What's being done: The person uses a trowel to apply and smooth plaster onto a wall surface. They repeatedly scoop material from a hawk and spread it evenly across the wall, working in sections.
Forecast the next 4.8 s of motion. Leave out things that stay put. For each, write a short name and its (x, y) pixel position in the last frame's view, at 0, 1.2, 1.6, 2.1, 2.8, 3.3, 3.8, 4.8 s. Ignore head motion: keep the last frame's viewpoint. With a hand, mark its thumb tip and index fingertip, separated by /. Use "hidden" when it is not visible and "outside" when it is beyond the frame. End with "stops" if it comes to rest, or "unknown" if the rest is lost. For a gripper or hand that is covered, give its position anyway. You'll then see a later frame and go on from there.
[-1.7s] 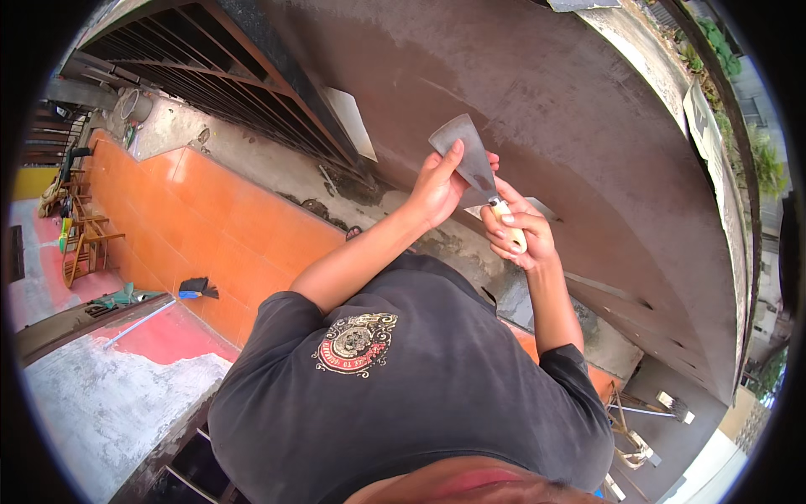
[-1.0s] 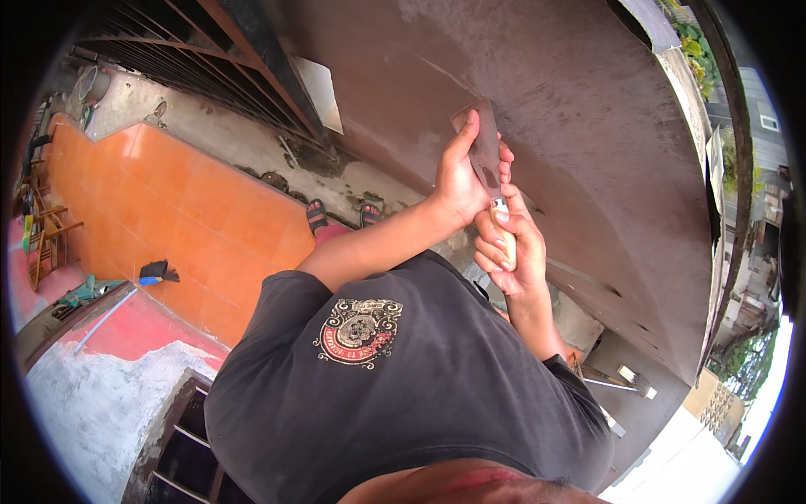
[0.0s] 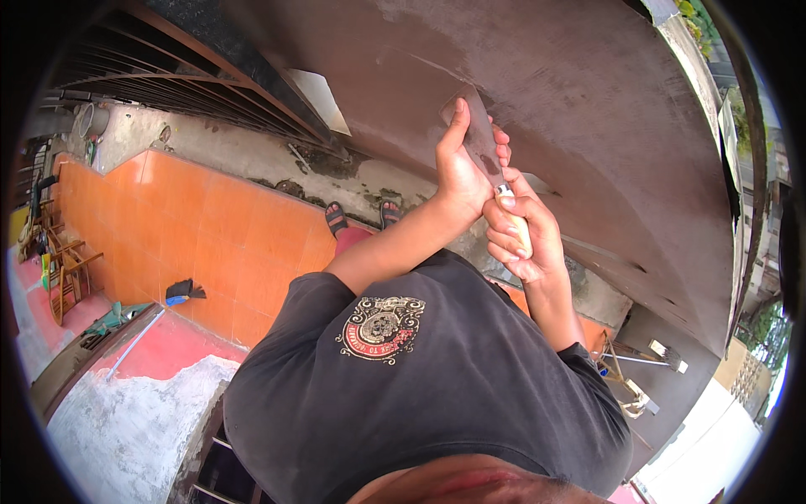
metal putty knife with pale wooden handle: (492, 169) (496, 180) (505, 180) (490, 167) (475, 155) (462, 150) (475, 162) (476, 169)
left hand: (450, 97)/(483, 119) (451, 139)/(473, 143) (484, 155)/(488, 133) (454, 129)/(467, 119) (436, 118)/(447, 105) (429, 114)/(444, 102) (432, 117)/(454, 109) (436, 124)/(461, 115)
right hand: (508, 197)/(500, 168) (516, 212)/(502, 178) (518, 208)/(507, 175) (499, 193)/(489, 158) (491, 182)/(479, 148) (471, 192)/(465, 150) (477, 200)/(470, 153) (480, 205)/(473, 162)

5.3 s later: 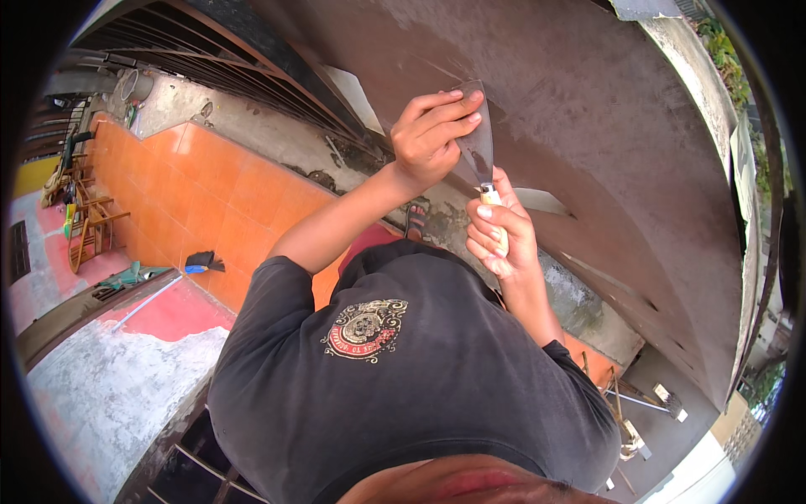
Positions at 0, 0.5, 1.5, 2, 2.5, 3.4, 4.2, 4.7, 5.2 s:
metal putty knife with pale wooden handle: (482, 169) (472, 160) (473, 150) (485, 176) (483, 175) (477, 168) (470, 160) (470, 156) (465, 146)
left hand: (457, 120)/(473, 117) (450, 109)/(464, 106) (444, 92)/(463, 83) (461, 112)/(473, 111) (459, 119)/(473, 118) (458, 109)/(462, 112) (457, 104)/(462, 105) (452, 98)/(461, 100) (430, 95)/(455, 90)
right hand: (480, 208)/(482, 162) (471, 202)/(473, 158) (477, 200)/(480, 151) (484, 208)/(484, 162) (481, 210)/(484, 168) (473, 203)/(475, 159) (465, 196)/(469, 151) (469, 199)/(469, 152) (466, 186)/(464, 144)

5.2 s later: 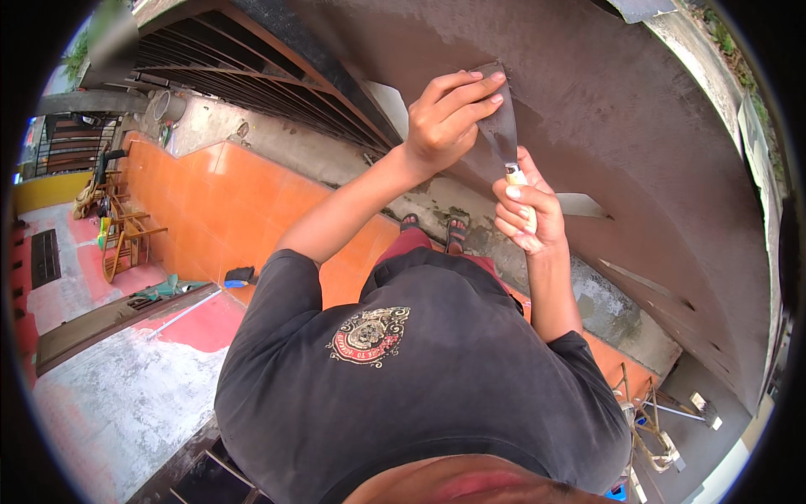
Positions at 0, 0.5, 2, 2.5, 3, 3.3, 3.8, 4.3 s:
metal putty knife with pale wooden handle: (508, 151) (570, 158) (578, 311) (571, 297) (559, 235) (552, 212) (542, 174) (530, 168)
left hand: (472, 105)/(496, 99) (434, 213)/(446, 213) (542, 345)/(561, 319) (554, 339)/(574, 301) (537, 269)/(552, 231) (531, 166)/(557, 170) (512, 115)/(537, 124) (507, 108)/(534, 122)
right hand: (511, 189)/(507, 150) (573, 193)/(572, 150) (562, 338)/(578, 319) (554, 317)/(572, 300) (548, 271)/(554, 229) (568, 252)/(549, 202) (553, 208)/(538, 172) (537, 205)/(526, 167)

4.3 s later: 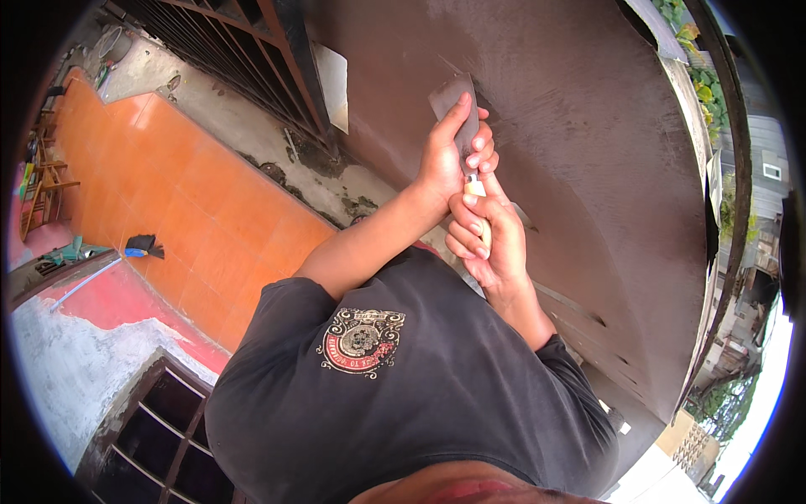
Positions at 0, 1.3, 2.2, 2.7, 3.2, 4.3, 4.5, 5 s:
metal putty knife with pale wooden handle: (470, 165) (494, 190) (471, 162) (479, 170) (481, 171) (448, 134) (452, 135) (464, 153)
left hand: (461, 100)/(483, 121) (478, 144)/(491, 132) (446, 125)/(468, 108) (451, 125)/(474, 114) (445, 118)/(472, 108) (421, 102)/(445, 84) (420, 102)/(442, 83) (430, 110)/(453, 94)
right hand: (471, 203)/(466, 163) (511, 205)/(497, 165) (494, 182)/(478, 147) (494, 186)/(479, 151) (490, 174)/(474, 140) (470, 151)/(451, 119) (469, 146)/(452, 115) (479, 156)/(457, 123)

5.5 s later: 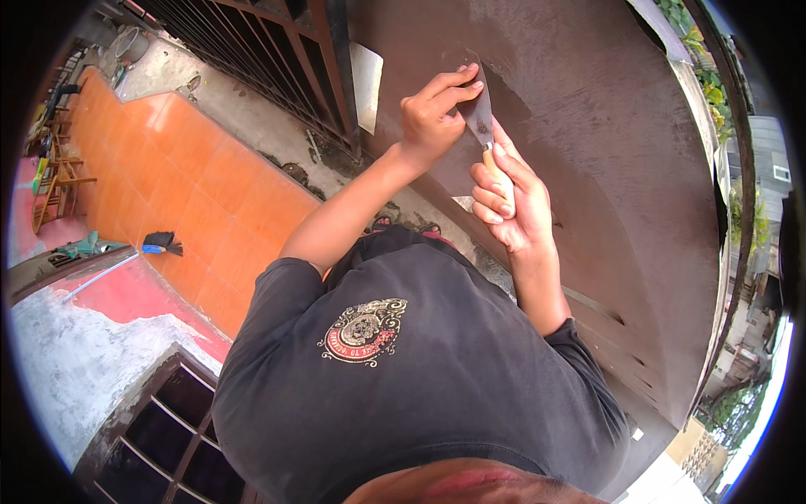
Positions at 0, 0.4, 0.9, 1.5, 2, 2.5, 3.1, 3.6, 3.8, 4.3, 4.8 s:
metal putty knife with pale wooden handle: (486, 140) (484, 135) (483, 136) (550, 182) (417, 104) (533, 132) (516, 197) (594, 216) (539, 134) (416, 184) (486, 202)
left hand: (459, 98)/(479, 85) (456, 95)/(473, 81) (449, 91)/(470, 77) (411, 148)/(419, 137) (390, 170)/(397, 163) (342, 157)/(347, 148) (375, 223)/(383, 216) (374, 221)/(385, 216) (351, 195)/(361, 189) (372, 187)/(381, 167) (491, 174)/(500, 161)
right hand: (501, 147)/(485, 119) (495, 140)/(477, 110) (493, 135)/(477, 106) (559, 201)/(546, 162) (428, 117)/(418, 94) (541, 157)/(530, 124) (508, 224)/(507, 198) (587, 238)/(591, 209) (537, 162)/(543, 136) (423, 204)/(431, 179) (488, 227)/(492, 193)

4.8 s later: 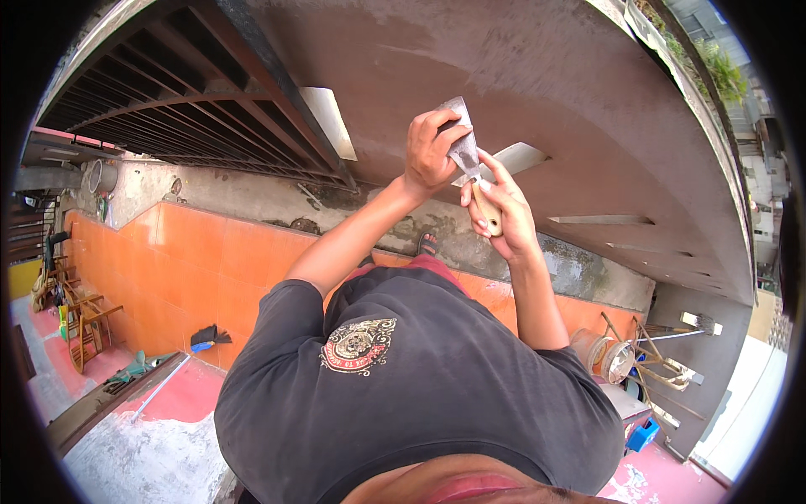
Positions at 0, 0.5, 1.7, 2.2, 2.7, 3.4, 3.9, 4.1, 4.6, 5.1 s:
metal putty knife with pale wooden handle: (471, 166) (477, 121) (465, 129) (445, 111) (545, 145) (409, 182) (511, 265) (570, 299) (625, 340) (602, 323)
left hand: (465, 142)/(465, 126) (453, 101)/(462, 81) (437, 102)/(445, 82) (422, 85)/(426, 69) (462, 169)/(474, 158) (391, 198)/(401, 194) (500, 236)/(512, 242) (536, 260)/(548, 270) (618, 182)/(637, 195) outside
right hand: (482, 186)/(473, 157) (497, 129)/(473, 106) (475, 132)/(455, 112) (463, 116)/(436, 97) (560, 157)/(536, 126) (416, 198)/(407, 183) (501, 274)/(509, 264) (557, 304)/(573, 295) (607, 348)/(627, 340) (592, 342)/(609, 325)

